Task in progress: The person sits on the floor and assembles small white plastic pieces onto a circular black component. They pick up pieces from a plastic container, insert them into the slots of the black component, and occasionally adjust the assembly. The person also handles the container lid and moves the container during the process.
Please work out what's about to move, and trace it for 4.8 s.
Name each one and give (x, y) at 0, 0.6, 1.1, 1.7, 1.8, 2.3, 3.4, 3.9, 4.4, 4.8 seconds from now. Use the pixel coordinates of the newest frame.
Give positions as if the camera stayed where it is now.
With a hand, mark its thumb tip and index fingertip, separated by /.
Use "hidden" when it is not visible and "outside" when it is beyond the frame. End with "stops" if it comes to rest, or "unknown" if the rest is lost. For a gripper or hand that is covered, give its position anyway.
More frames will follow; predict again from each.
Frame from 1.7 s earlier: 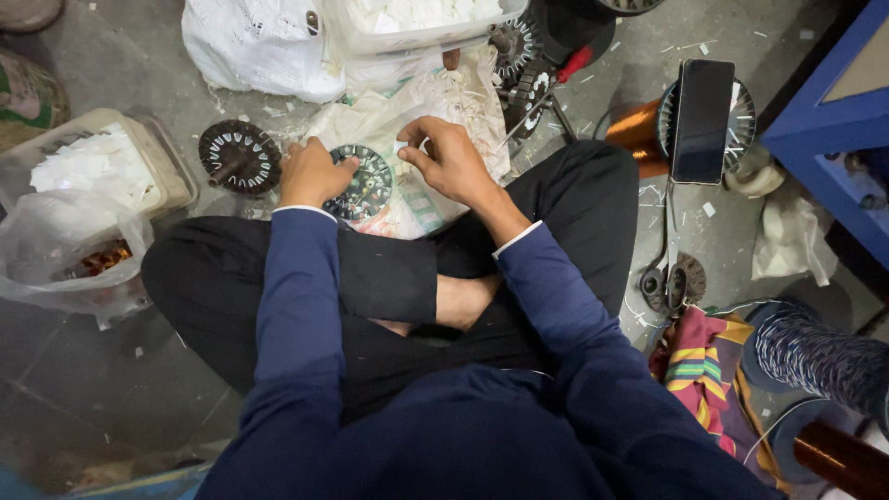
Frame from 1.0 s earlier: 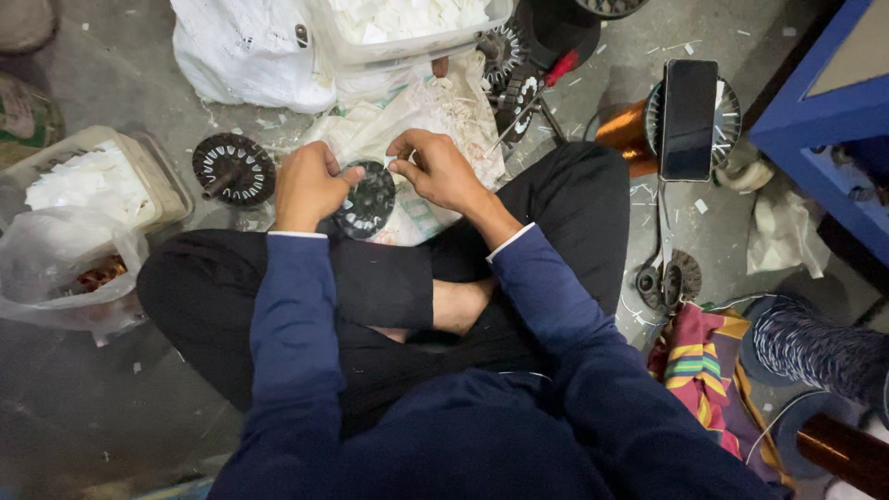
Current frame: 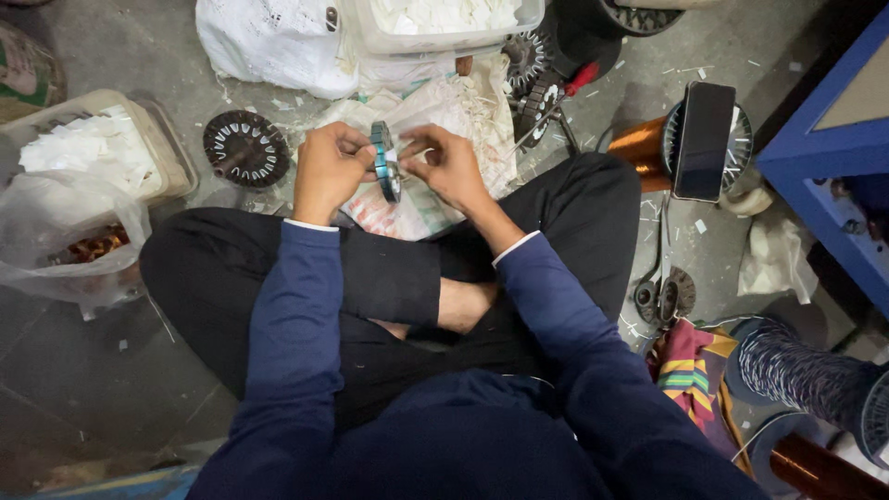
round slotted stator with blue rim: (385, 161) (386, 161) (407, 161) (386, 167) (386, 168) (388, 163) (393, 164) (381, 174) (382, 183) (385, 181)
small white plastic piece: hidden hidden (429, 151) (416, 129) (417, 130) (419, 125) (417, 133) (416, 147) (386, 168) (389, 176)
left hand: (373, 151)/(370, 146) (376, 149)/(370, 131) (425, 155)/(424, 145) (410, 131)/(403, 120) (410, 130)/(403, 112) (416, 134)/(409, 127) (411, 143)/(407, 136) (386, 157)/(364, 138) (376, 153)/(363, 154) (377, 154)/(368, 152)
right hand: (400, 164)/(401, 141) (434, 115)/(412, 128) (455, 99)/(416, 118) (422, 142)/(427, 130) (417, 147)/(424, 131) (426, 127)/(429, 121) (423, 140)/(426, 131) (422, 154)/(424, 140) (391, 172)/(391, 160) (394, 177)/(393, 169)

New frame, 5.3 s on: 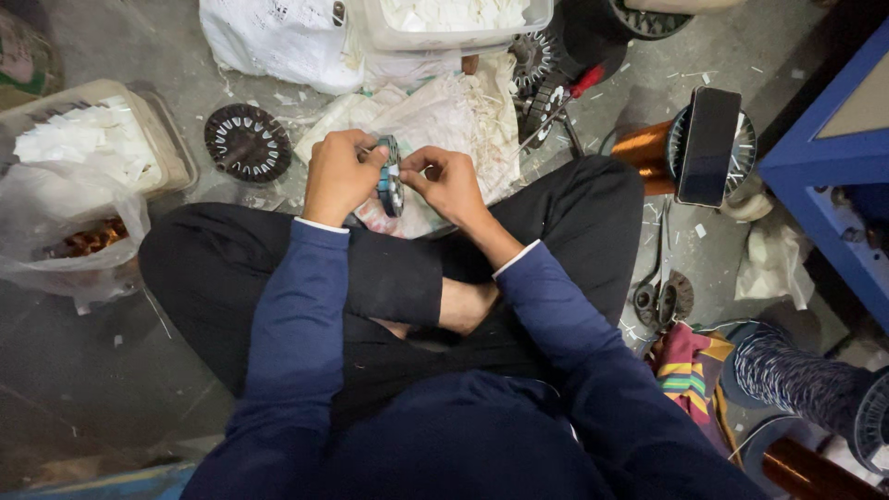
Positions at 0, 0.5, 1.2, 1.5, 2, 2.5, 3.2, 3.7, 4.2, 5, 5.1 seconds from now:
small white plastic piece: hidden hidden (420, 136) (418, 134) (422, 135) (423, 141) (428, 142) (391, 176) (397, 172) hidden hidden
left hand: (381, 151)/(374, 146) (380, 160)/(385, 130) (414, 142)/(408, 135) (413, 135)/(412, 131) (418, 136)/(413, 130) (419, 142)/(415, 137) (406, 154)/(391, 137) (383, 155)/(361, 170) (386, 155)/(372, 163) (390, 152)/(379, 162) (391, 150)/(378, 158)
right hand: (403, 177)/(405, 167) (428, 137)/(412, 146) (448, 127)/(431, 133) (422, 145)/(428, 137) (431, 139)/(434, 132) (428, 142)/(433, 138) (433, 152)/(433, 139) (400, 180)/(401, 169) (404, 174)/(406, 167) (420, 202)/(424, 196) (437, 228)/(445, 221)

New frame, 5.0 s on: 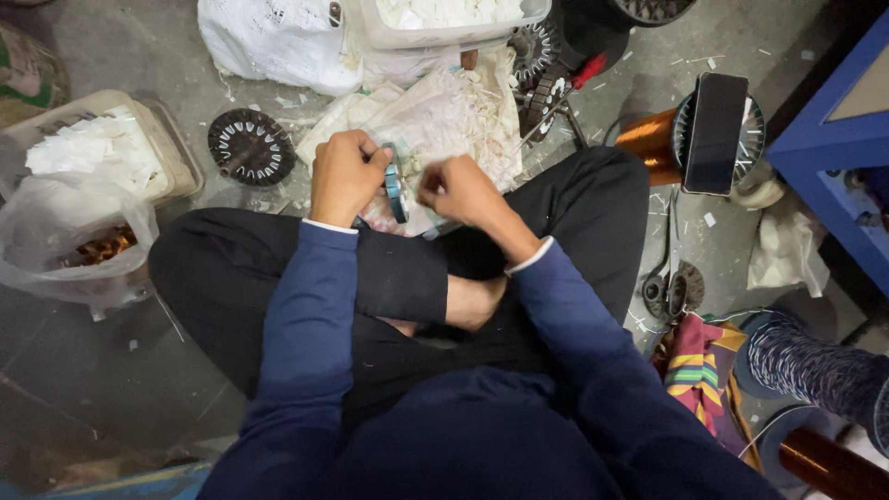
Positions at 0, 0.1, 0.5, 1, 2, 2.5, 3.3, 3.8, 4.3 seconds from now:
left hand: (388, 150)/(377, 160) (389, 147)/(376, 156) (395, 146)/(379, 148) (400, 154)/(395, 139) (431, 149)/(428, 138) (422, 140)/(418, 136) (422, 136)/(416, 132) (421, 145)/(418, 143) (404, 139)/(398, 123)
right hand: (420, 199)/(424, 193) (437, 225)/(445, 218) (432, 230)/(441, 231) (427, 230)/(443, 225) (444, 141)/(443, 136) (435, 141)/(439, 132) (435, 140)/(438, 134) (430, 146)/(438, 147) (438, 141)/(439, 132)

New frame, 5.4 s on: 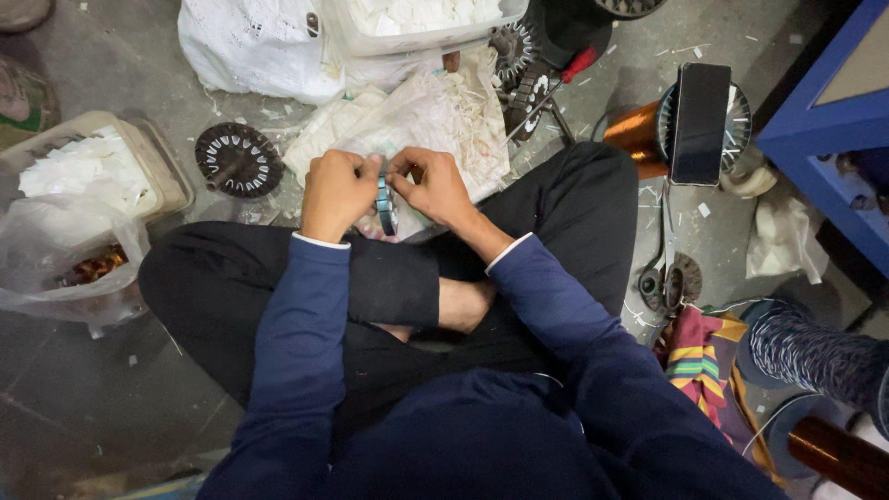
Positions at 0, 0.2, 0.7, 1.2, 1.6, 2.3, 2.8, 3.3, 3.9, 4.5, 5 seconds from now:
small white plastic piece: hidden hidden hidden hidden hidden (416, 148) (398, 138) (401, 139) (401, 130) (404, 135) (406, 137)
left hand: (381, 160)/(370, 183) (379, 162)/(372, 176) (372, 157)/(365, 169) (379, 184)/(355, 204) (377, 172)/(357, 189) (400, 159)/(402, 142) (388, 138)/(385, 130) (396, 144)/(392, 125) (399, 138)/(394, 131) (397, 137)/(391, 129) (400, 140)/(395, 136)
right hand: (392, 180)/(394, 171) (397, 184)/(399, 170) (416, 181)/(408, 159) (420, 188)/(411, 161) (405, 172)/(409, 154) (414, 162)/(410, 137) (419, 151)/(415, 135) (407, 143)/(411, 138) (408, 137)/(413, 134) stops

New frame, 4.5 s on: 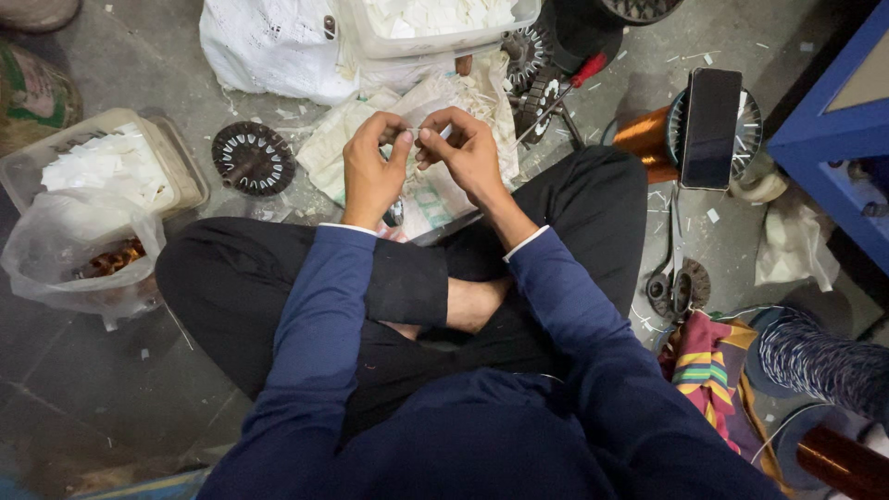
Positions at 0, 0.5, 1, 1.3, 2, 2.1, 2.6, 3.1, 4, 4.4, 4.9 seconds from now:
left hand: (407, 135)/(401, 127) (410, 138)/(405, 134) (405, 147)/(400, 143) (392, 146)/(380, 121) (361, 116)/(379, 129) (364, 115)/(381, 128) (364, 115)/(384, 127) (422, 150)/(414, 145) (417, 145)/(410, 143) (413, 151)/(408, 145) (389, 130)/(399, 125)
right hand: (422, 133)/(423, 130) (422, 133)/(423, 131) (416, 146)/(417, 139) (422, 149)/(422, 138) (394, 183)/(389, 173) (392, 183)/(388, 169) (390, 183)/(391, 180) (417, 155)/(426, 116) (427, 145)/(435, 144) (421, 147)/(427, 145) (423, 155)/(425, 140)

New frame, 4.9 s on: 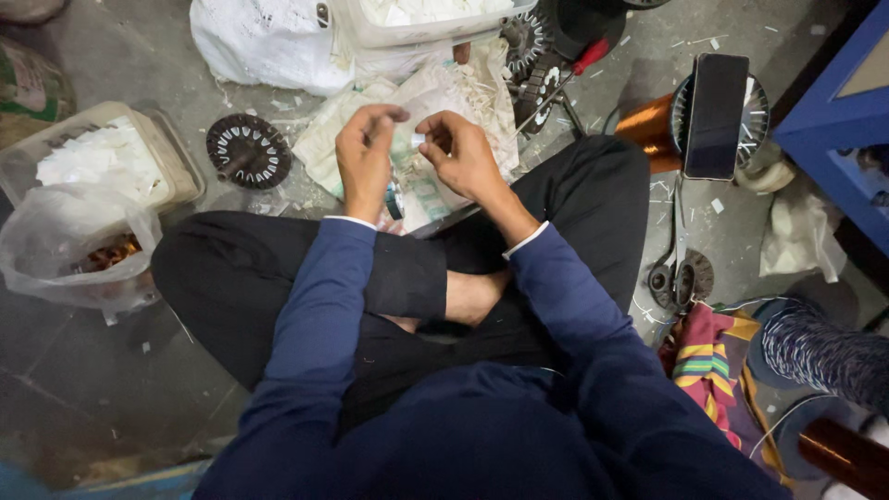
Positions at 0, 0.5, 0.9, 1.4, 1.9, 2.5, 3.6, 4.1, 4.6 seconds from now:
round slotted stator with blue rim: (390, 187) (392, 191) (392, 192) (394, 191) (386, 206) (406, 202) (403, 185) stops
small white plastic piece: (417, 140) (391, 168) (392, 172) hidden hidden hidden hidden hidden hidden
left hand: (385, 121)/(396, 116) (375, 140)/(384, 120) (374, 144)/(387, 130) (372, 142)/(383, 128) (368, 155)/(375, 145) (406, 149)/(411, 141) (427, 131)/(426, 124) (426, 137)/(419, 135) (425, 135)/(421, 130)
right hand: (421, 146)/(422, 131) (397, 166)/(395, 159) (401, 176)/(399, 160) (400, 173)/(401, 169) (407, 108)/(412, 93) outside (446, 128)/(447, 124) (437, 130)/(438, 129) (437, 129)/(440, 126)

